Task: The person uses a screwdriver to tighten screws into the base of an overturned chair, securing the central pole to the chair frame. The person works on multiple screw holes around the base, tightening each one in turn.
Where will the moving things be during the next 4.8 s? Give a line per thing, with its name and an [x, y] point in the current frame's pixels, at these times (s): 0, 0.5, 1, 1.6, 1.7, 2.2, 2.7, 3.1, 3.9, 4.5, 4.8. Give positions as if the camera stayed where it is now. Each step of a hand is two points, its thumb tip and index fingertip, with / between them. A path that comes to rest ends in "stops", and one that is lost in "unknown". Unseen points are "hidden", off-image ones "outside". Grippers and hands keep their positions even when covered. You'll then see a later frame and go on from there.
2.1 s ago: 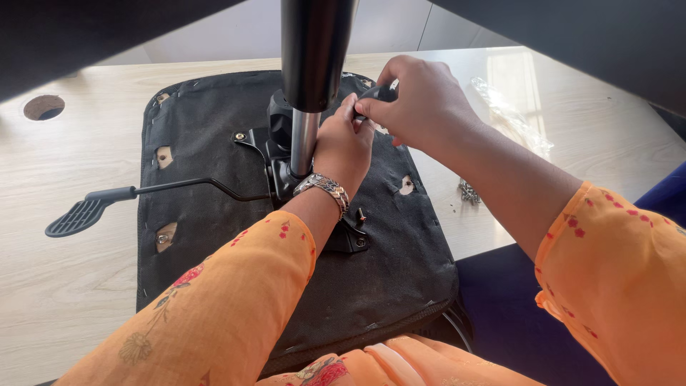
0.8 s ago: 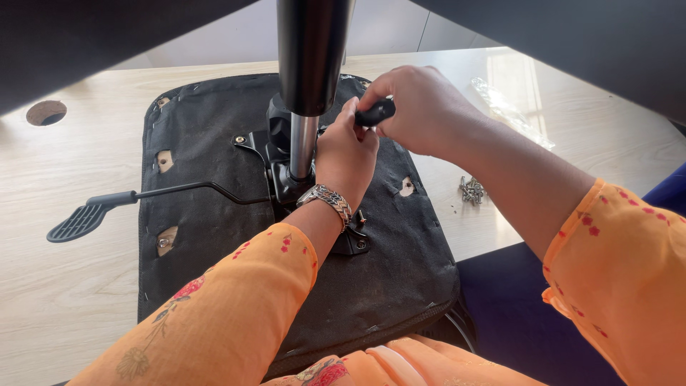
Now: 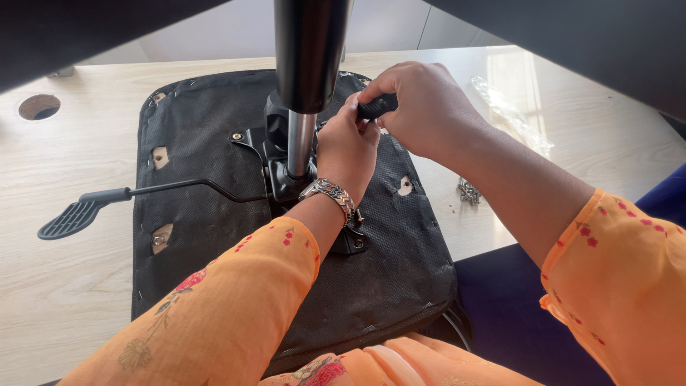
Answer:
left hand: [373, 124]/[363, 98] [374, 125]/[365, 101] [375, 126]/[357, 98] [368, 125]/[346, 94] [374, 121]/[347, 90] [378, 127]/[343, 96] [376, 127]/[350, 101] [368, 124]/[345, 106] [362, 122]/[342, 95] [372, 129]/[352, 101] [373, 122]/[352, 96]
right hand: [378, 126]/[365, 101] [377, 126]/[364, 101] [395, 116]/[369, 105] [369, 119]/[363, 97] [374, 120]/[361, 101] [385, 115]/[367, 89] [363, 114]/[369, 85] [359, 118]/[357, 75] [378, 118]/[365, 108] [386, 130]/[374, 110] [375, 129]/[369, 95]

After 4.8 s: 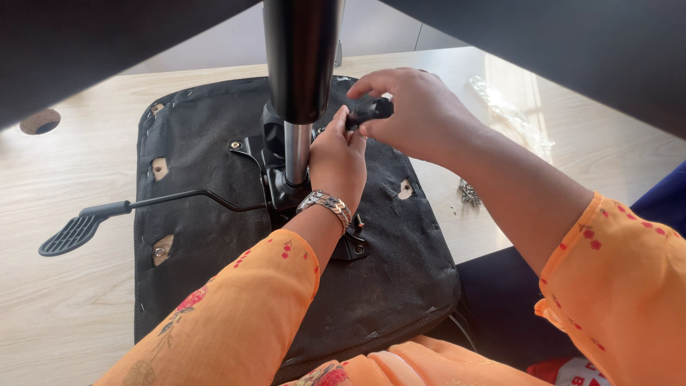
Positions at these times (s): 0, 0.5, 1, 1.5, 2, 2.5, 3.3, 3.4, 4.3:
black-handled screwdriver: [364, 114] [365, 117] [362, 121] [354, 110] [355, 119] [372, 102] stops
left hand: [365, 126]/[343, 100] [364, 131]/[345, 106] [365, 135]/[347, 104] [360, 132]/[329, 108] [358, 130]/[346, 109] [367, 144]/[340, 99] stops
right hand: [366, 133]/[358, 100] [367, 133]/[350, 111] [368, 142]/[356, 118] [369, 120]/[360, 101] [357, 135]/[369, 110] [388, 107]/[379, 91] [385, 109]/[382, 94] [382, 108]/[378, 89] [383, 112]/[379, 97]

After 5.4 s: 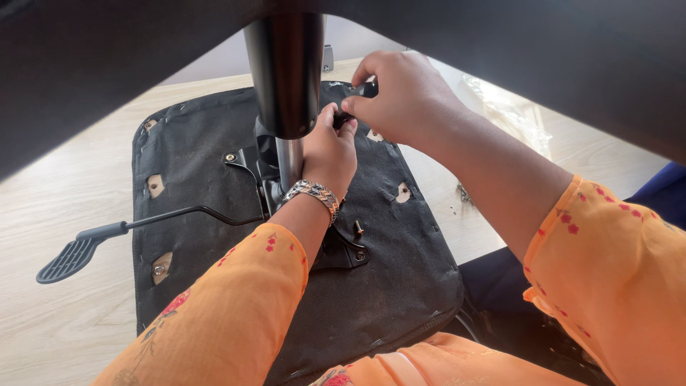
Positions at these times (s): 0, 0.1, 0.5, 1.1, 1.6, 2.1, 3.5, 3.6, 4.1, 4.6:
black-handled screwdriver: [352, 105] [352, 106] [348, 109] [352, 106] [346, 99] [344, 100] [342, 94] [339, 91] [343, 98] [340, 98]
left hand: [353, 121]/[335, 106] [353, 122]/[334, 99] [351, 120]/[334, 112] [349, 132]/[336, 106] [361, 141]/[316, 116] [349, 121]/[342, 114] [364, 148]/[320, 102] [372, 145]/[317, 100] [371, 145]/[331, 104] [377, 160]/[320, 111]
right hand: [354, 107]/[363, 91] [357, 110]/[365, 92] [351, 120]/[352, 78] [359, 122]/[357, 93] [350, 111]/[345, 79] [365, 114]/[337, 100] [345, 106]/[329, 79] [347, 106]/[335, 81] [351, 111]/[330, 82] [332, 116]/[326, 93]

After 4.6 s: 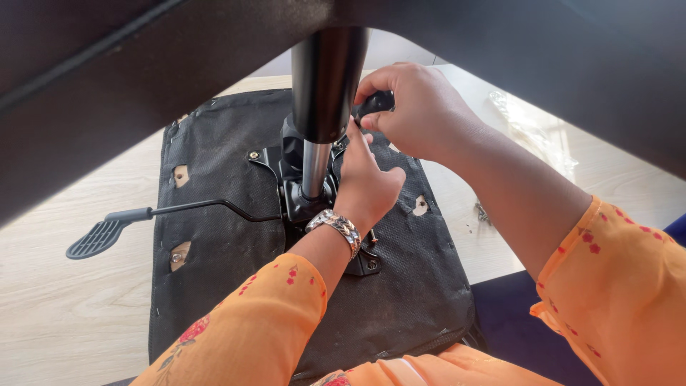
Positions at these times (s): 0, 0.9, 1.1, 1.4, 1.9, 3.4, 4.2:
left hand: [398, 171]/[347, 117] [401, 172]/[351, 115] [403, 178]/[352, 119] [398, 169]/[350, 116] [397, 176]/[349, 121] [401, 185]/[350, 124] [403, 184]/[352, 121]
right hand: [361, 124]/[358, 101] [374, 125]/[367, 99] [366, 117]/[375, 98] [372, 123]/[366, 98] [362, 118]/[372, 91] [356, 117]/[369, 93] [373, 111]/[369, 82]

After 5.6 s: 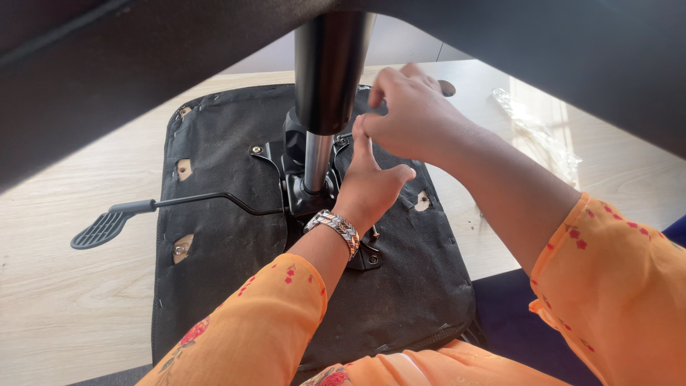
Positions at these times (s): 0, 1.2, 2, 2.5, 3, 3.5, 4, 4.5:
black-handled screwdriver: [381, 109] [397, 207] [382, 252] stops
left hand: [414, 166]/[357, 101] [399, 215]/[393, 185] [373, 261]/[388, 239] stops
right hand: [374, 122]/[379, 106] [382, 186]/[404, 192] [367, 142]/[361, 141] [359, 128]/[353, 130] [357, 125]/[357, 122] [360, 130]/[360, 126] [359, 128]/[359, 126] [357, 134]/[357, 128]

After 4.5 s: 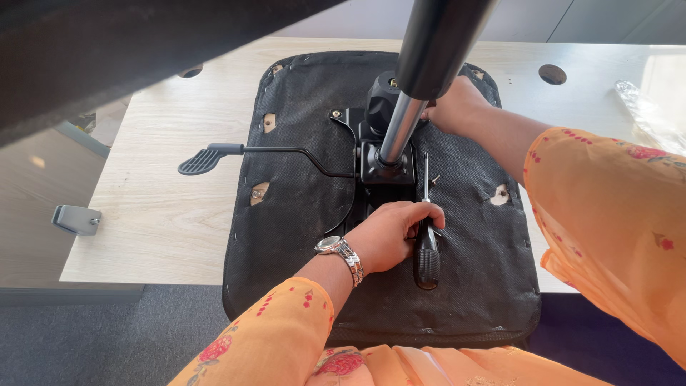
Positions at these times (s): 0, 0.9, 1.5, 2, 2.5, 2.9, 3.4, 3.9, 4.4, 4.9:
black-handled screwdriver: [426, 240] [426, 241] [425, 240] [425, 241] [426, 242] [426, 242] [423, 243] [335, 213] [347, 190] [352, 195]
left hand: [416, 248]/[437, 229] [415, 246]/[438, 227] [416, 246]/[436, 227] [416, 248]/[438, 228] [415, 248]/[437, 229] [414, 247]/[439, 229] [434, 259]/[442, 235] [358, 208]/[373, 221] [365, 164]/[355, 213] [373, 175]/[362, 216]

